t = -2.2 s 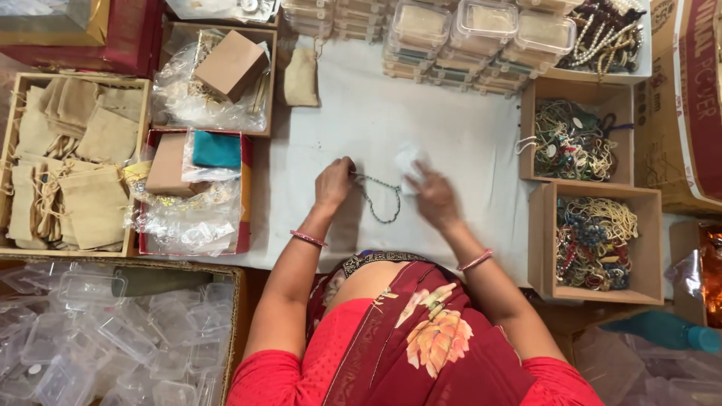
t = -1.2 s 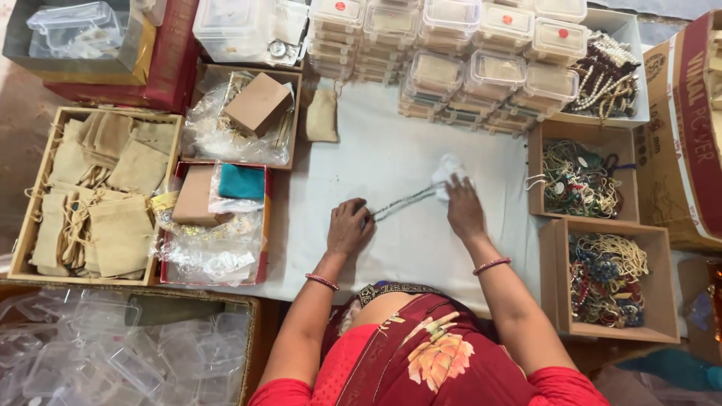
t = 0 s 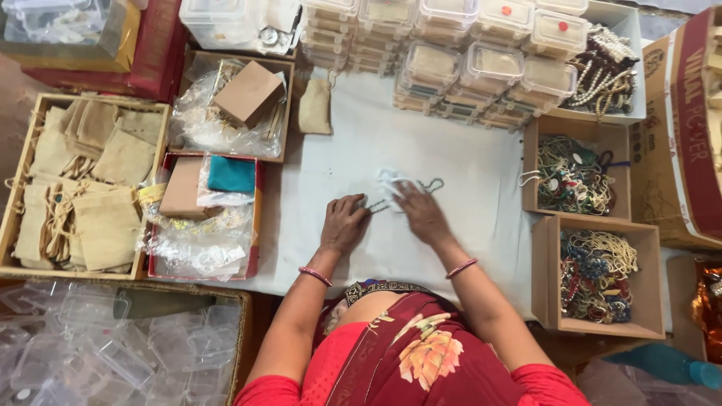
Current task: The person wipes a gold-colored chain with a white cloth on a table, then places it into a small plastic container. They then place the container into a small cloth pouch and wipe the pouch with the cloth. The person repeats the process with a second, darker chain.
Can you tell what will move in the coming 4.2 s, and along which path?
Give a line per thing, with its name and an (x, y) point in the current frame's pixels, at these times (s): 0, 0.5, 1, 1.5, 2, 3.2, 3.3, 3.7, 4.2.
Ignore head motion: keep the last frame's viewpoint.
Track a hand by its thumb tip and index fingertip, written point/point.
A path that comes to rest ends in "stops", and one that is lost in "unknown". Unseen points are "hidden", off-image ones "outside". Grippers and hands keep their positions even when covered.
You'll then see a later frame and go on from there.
dark green beaded chain: (403, 196) (411, 192) (403, 199) (404, 199) (419, 196) (412, 200) (407, 200) (407, 197) (420, 193)
white wiping cloth: (394, 185) (368, 192) (450, 169) (445, 172) (399, 193) (472, 179) (427, 171) (435, 186) (387, 179)
right hand: (412, 211)/(393, 192) (385, 214)/(368, 195) (452, 187)/(448, 167) (458, 198)/(449, 177) (383, 206)/(379, 198) (468, 194)/(466, 180) (437, 191)/(429, 174) (442, 212)/(432, 188) (376, 217)/(378, 190)

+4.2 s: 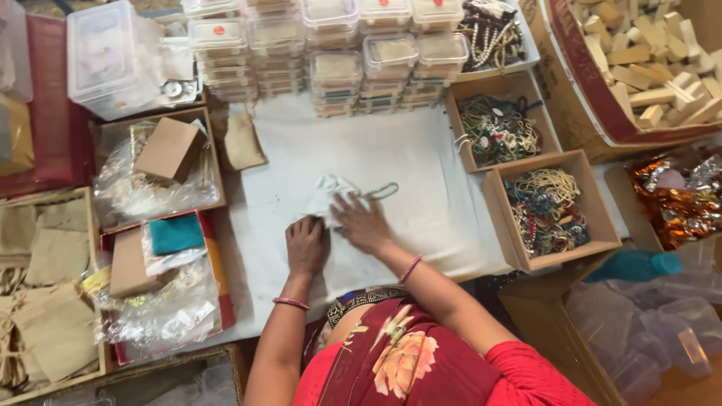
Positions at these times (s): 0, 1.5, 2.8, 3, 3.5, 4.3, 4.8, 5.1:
dark green beaded chain: (370, 196) (353, 212) (375, 208) (371, 205) (386, 199) (400, 189) (444, 183) (418, 191)
white wiping cloth: (335, 194) (380, 191) (354, 197) (401, 175) (347, 207) (384, 190) (403, 178) (375, 187)
right hand: (337, 233)/(331, 206) (402, 207)/(390, 195) (381, 213)/(359, 200) (423, 197)/(408, 179) (374, 219)/(350, 207) (412, 205)/(395, 186) (424, 199)/(410, 178) (388, 213)/(373, 193)

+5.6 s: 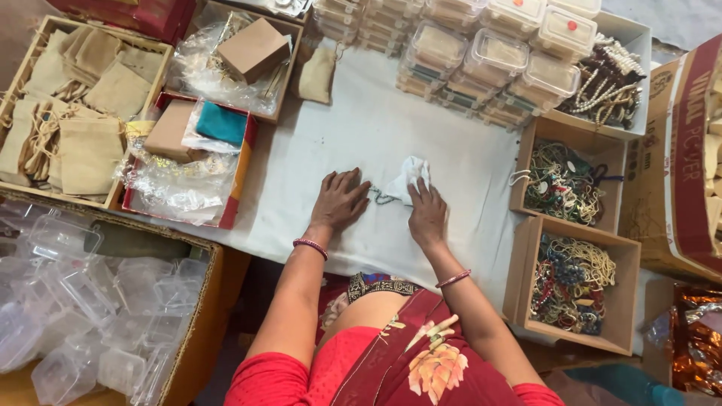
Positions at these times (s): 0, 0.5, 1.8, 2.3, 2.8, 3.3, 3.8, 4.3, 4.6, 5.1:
dark green beaded chain: (389, 197) (403, 188) (408, 190) (415, 188) (410, 185) (418, 187) (421, 187) (415, 189) (411, 188) (423, 183)
white wiping cloth: (410, 179) (436, 167) (418, 169) (465, 183) (447, 181) (398, 177) (405, 181) (450, 171) (422, 182) (392, 178)
left hand: (367, 199)/(369, 181) (370, 198)/(372, 179) (371, 201)/(371, 178) (370, 201)/(370, 178) (370, 200)/(371, 177) (371, 200)/(368, 180) (372, 199)/(371, 178) (383, 199)/(383, 180) stops
right hand: (420, 206)/(412, 185) (440, 190)/(437, 173) (420, 195)/(417, 178) (467, 208)/(466, 187) (455, 207)/(450, 186) (417, 201)/(407, 181) (411, 207)/(398, 184) (454, 198)/(450, 179) (437, 209)/(429, 187) (410, 205)/(394, 185)

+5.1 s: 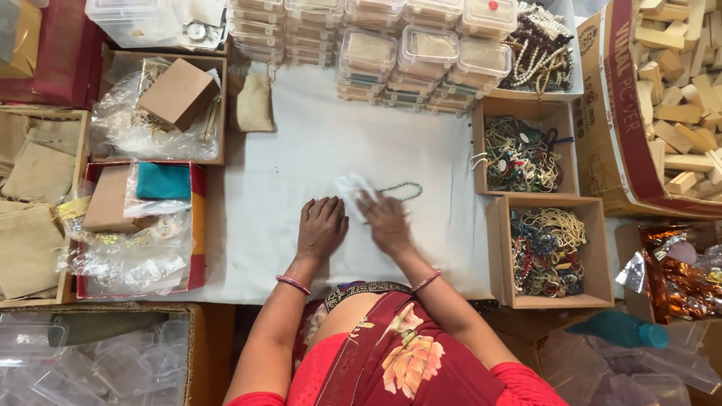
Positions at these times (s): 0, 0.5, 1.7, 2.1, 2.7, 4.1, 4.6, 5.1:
dark green beaded chain: (386, 192) (383, 198) (379, 195) (379, 194) (376, 191) (380, 189) (377, 190) (367, 189)
white wiping cloth: (354, 193) (438, 177) (433, 177) (437, 175) (432, 175) (354, 180) (419, 163) (388, 172)
left hand: (346, 218)/(340, 202) (347, 207)/(338, 202) (340, 191)/(340, 187) (343, 201)/(342, 195) (338, 201)/(338, 196) (334, 208)/(331, 201) stops
right hand: (379, 215)/(358, 199) (426, 195)/(436, 181) (417, 194)/(416, 190) (415, 195)/(414, 187) (408, 193)/(407, 188) (359, 198)/(347, 180) (424, 184)/(416, 167) (410, 196)/(394, 179)

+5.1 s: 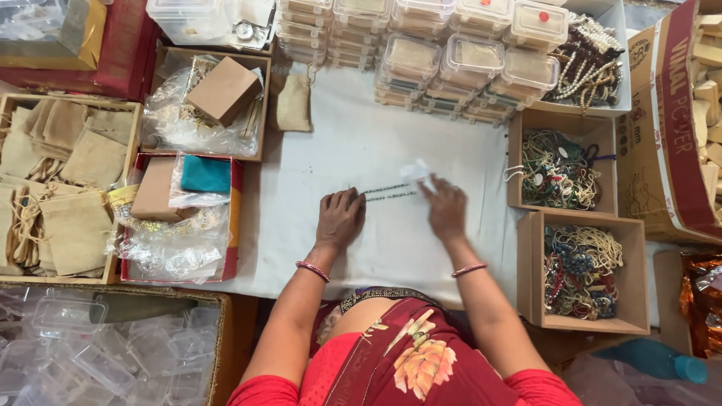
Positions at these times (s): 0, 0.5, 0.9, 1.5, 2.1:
white wiping cloth: (417, 175) (374, 182) (480, 171) (481, 201) (481, 201)
left hand: (362, 206)/(362, 195) (361, 207)/(361, 197) (365, 202)/(362, 195) (381, 189)/(379, 187) (390, 184)/(390, 195)
right hand: (437, 200)/(422, 183) (396, 205)/(378, 190) (476, 191)/(479, 171) (404, 188)/(407, 180) (399, 189)/(407, 189)

